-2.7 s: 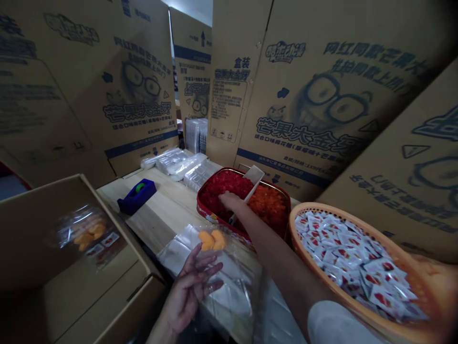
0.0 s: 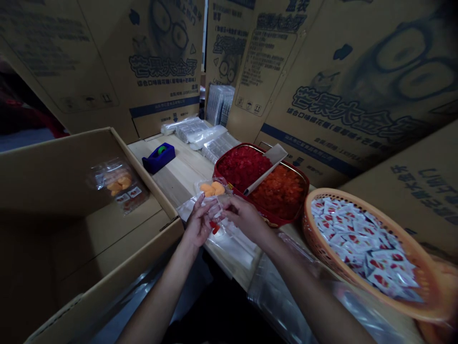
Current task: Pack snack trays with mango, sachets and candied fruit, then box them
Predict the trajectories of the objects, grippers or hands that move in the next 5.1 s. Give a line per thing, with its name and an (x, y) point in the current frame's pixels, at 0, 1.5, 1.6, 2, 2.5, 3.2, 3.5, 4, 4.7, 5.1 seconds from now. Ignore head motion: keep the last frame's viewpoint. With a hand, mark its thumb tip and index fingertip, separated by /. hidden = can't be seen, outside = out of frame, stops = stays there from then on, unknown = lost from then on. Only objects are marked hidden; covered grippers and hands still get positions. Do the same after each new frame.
clear snack tray with mango slices: (220, 210) (222, 213) (222, 214) (222, 213) (222, 213) (223, 213) (224, 214) (230, 227) (249, 254) (267, 269)
red candied fruit pieces: (215, 227) (214, 230) (214, 230) (213, 229) (213, 229) (214, 229) (215, 231) (220, 242) (232, 275) (247, 283)
dark candied fruit piece: hidden hidden hidden hidden hidden hidden hidden (236, 245) (249, 288) (263, 301)
left hand: (210, 206)/(205, 194) (209, 206)/(203, 195) (209, 206)/(203, 194) (210, 205)/(205, 195) (209, 206)/(205, 195) (210, 206)/(205, 195) (212, 208)/(207, 196) (219, 218)/(214, 203) (237, 244)/(233, 225) (256, 253)/(252, 235)
right hand: (224, 213)/(224, 214) (251, 169)/(246, 169) (247, 173)/(243, 173) (239, 167)/(234, 168) (244, 176)/(242, 175) (242, 175)/(239, 177) (234, 210)/(232, 210) (244, 234)/(230, 228) (322, 235)/(319, 236) (342, 229)/(346, 238)

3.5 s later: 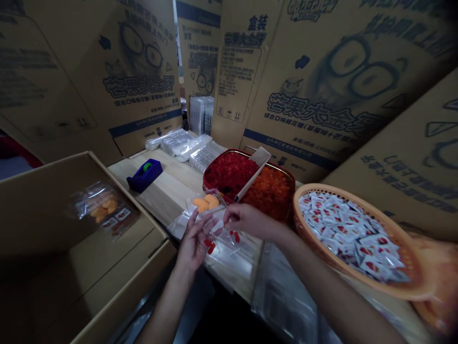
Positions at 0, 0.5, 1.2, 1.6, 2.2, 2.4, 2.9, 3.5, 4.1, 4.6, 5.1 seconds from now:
clear snack tray with mango slices: (217, 226) (224, 239) (246, 264) (266, 278) (263, 274) (262, 274) (265, 277) (258, 259) (267, 279) (260, 273) (241, 253)
red candied fruit pieces: (210, 246) (216, 257) (232, 291) (248, 297) (253, 297) (252, 297) (249, 297) (249, 297) (248, 297) (242, 293) (240, 297)
dark candied fruit piece: hidden (232, 258) (250, 302) (266, 313) (266, 312) (266, 312) (266, 312) (266, 312) (266, 312) (259, 306) (257, 311)
white sachet with red print: hidden hidden hidden hidden (263, 257) (255, 261) (253, 264) (251, 262) (255, 266) (249, 262) (230, 254)
white sachet with red print: hidden hidden hidden hidden hidden hidden hidden hidden (276, 263) (269, 265) (251, 255)
clear plastic tray lid: (279, 291) (279, 291) (279, 291) (279, 291) (279, 291) (279, 291) (279, 291) (279, 291) (279, 291) (279, 291) (276, 263)
left hand: (203, 222)/(198, 209) (212, 231)/(206, 216) (232, 257)/(227, 235) (252, 262)/(248, 243) (250, 253)/(250, 240) (250, 252)/(253, 242) (255, 264)/(242, 241) (249, 257)/(246, 239) (254, 260)/(248, 243) (248, 258)/(241, 241) (227, 246)/(221, 231)
right hand: (225, 220)/(224, 221) (237, 246)/(223, 241) (313, 231)/(311, 233) (329, 224)/(334, 232) (257, 257)/(256, 259) (260, 260)/(257, 260) (336, 244)/(330, 241) (354, 231)/(351, 240) (286, 259)/(285, 265) (302, 256)/(290, 248) (294, 248)/(285, 237)

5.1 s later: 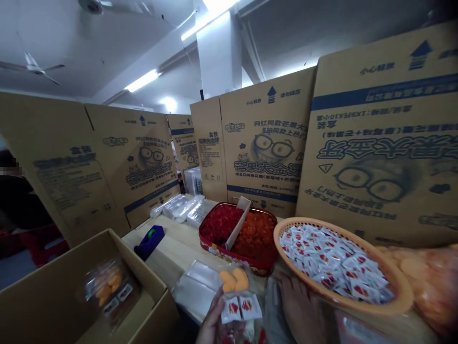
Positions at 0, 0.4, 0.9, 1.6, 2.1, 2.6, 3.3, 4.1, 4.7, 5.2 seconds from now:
clear snack tray with mango slices: (240, 306) (230, 306) (250, 328) (256, 335) (285, 330) (310, 334) (316, 338) (326, 341) (326, 305) (314, 232)
red candied fruit pieces: outside outside outside outside outside outside outside outside (294, 304) (279, 225)
dark candied fruit piece: outside outside outside hidden hidden hidden outside outside (315, 330) hidden
white sachet with red print: (230, 310) (220, 309) (239, 314) (241, 323) (268, 315) (293, 321) (300, 322) (306, 317) (311, 278) (306, 216)
white sachet with red print: (250, 307) (237, 306) (260, 315) (268, 326) (297, 325) (328, 335) (337, 340) (344, 339) (345, 304) (329, 239)
clear plastic tray lid: (281, 315) (280, 312) (259, 338) (259, 335) (296, 340) outside outside outside (371, 330) (390, 264)
clear plastic sleeve bag: hidden hidden hidden hidden (208, 296) (214, 298) (223, 301) (226, 297) (240, 283) (254, 306)
left hand: (222, 296)/(220, 287) (213, 300)/(210, 291) (223, 295)/(234, 289) (236, 303)/(238, 291) (241, 286)/(243, 281) unknown
right hand: (288, 290)/(281, 281) (278, 280)/(280, 289) (235, 254)/(238, 258) (258, 272)/(258, 274) (292, 304)/(285, 298) (324, 315)/(314, 306) (332, 319)/(325, 312) (342, 323)/(339, 315) (350, 294)/(345, 284) (344, 234)/(335, 224)

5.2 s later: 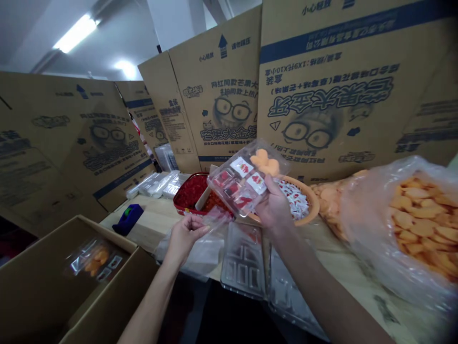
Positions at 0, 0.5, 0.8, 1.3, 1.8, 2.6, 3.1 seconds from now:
clear snack tray with mango slices: (248, 179) (241, 182) (235, 184) (230, 195) (216, 224) (216, 274) (214, 275)
red candied fruit pieces: (223, 179) (216, 184) (210, 188) (209, 206) (203, 242) (202, 300) (204, 300)
white sachet with red print: (242, 167) (233, 174) (228, 176) (222, 190) (207, 218) (207, 264) (209, 274)
white sachet with red print: (257, 182) (246, 187) (242, 188) (238, 200) (226, 218) (227, 263) (230, 273)
clear plastic tray lid: (248, 179) (241, 182) (235, 184) (230, 195) (216, 224) (216, 274) (214, 275)
clear plastic sleeve bag: (202, 239) (202, 250) (201, 261) (197, 271) (206, 284) (215, 294) (215, 269)
left hand: (210, 228)/(202, 223) (208, 238)/(202, 234) (208, 239)/(202, 235) (195, 227)/(190, 229) (203, 226)/(205, 226) (202, 229)/(206, 229) (209, 225)/(207, 226)
right hand: (266, 175)/(262, 169) (255, 180)/(256, 179) (250, 182)/(251, 179) (244, 192)/(245, 187) (228, 207)/(229, 206) (220, 224)/(221, 220) (222, 221)/(225, 221)

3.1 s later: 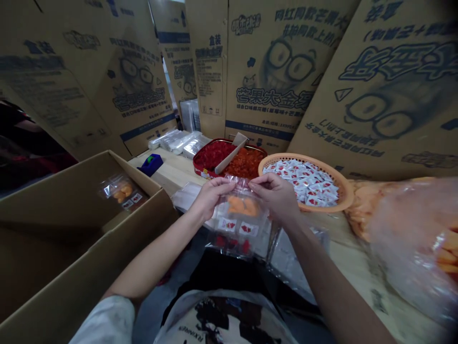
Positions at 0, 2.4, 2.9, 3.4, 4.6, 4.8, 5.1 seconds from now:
clear snack tray with mango slices: (238, 226) hidden hidden (131, 195) stops
clear plastic tray lid: (238, 226) hidden hidden (125, 198) hidden hidden hidden
clear plastic sleeve bag: (236, 222) hidden (126, 192) stops
clear compartment tray: (297, 263) (297, 263) (297, 263) (297, 263) (319, 259) (323, 262) (335, 263)
right hand: (251, 184)/(253, 184) (309, 223)/(306, 219) (309, 223)/(297, 215) (309, 220)/(298, 214) (314, 222)/(307, 221) (319, 225)/(309, 217) (328, 228)/(320, 217)

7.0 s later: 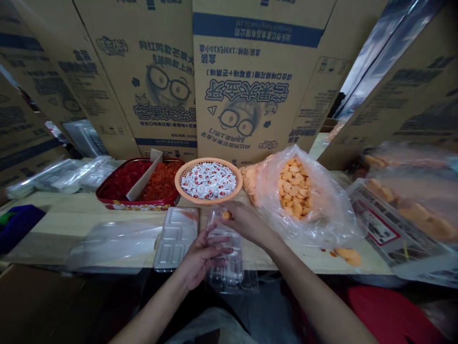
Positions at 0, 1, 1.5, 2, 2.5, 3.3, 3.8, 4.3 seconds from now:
clear compartment tray: (225, 247) (224, 245) (224, 247) (226, 245) (223, 245) (201, 250) (195, 251) (188, 253)
orange mango slice: hidden (227, 216) (225, 223) (222, 217) (221, 217) (206, 220) (199, 221) (190, 223)
orange mango slice: hidden hidden hidden hidden hidden hidden (311, 195) (210, 222)
left hand: (222, 247)/(217, 226) (221, 244)/(216, 223) (223, 245)/(217, 223) (225, 243)/(218, 223) (218, 241)/(214, 223) (202, 246)/(199, 228) (196, 247)/(192, 229) (187, 249)/(185, 230)

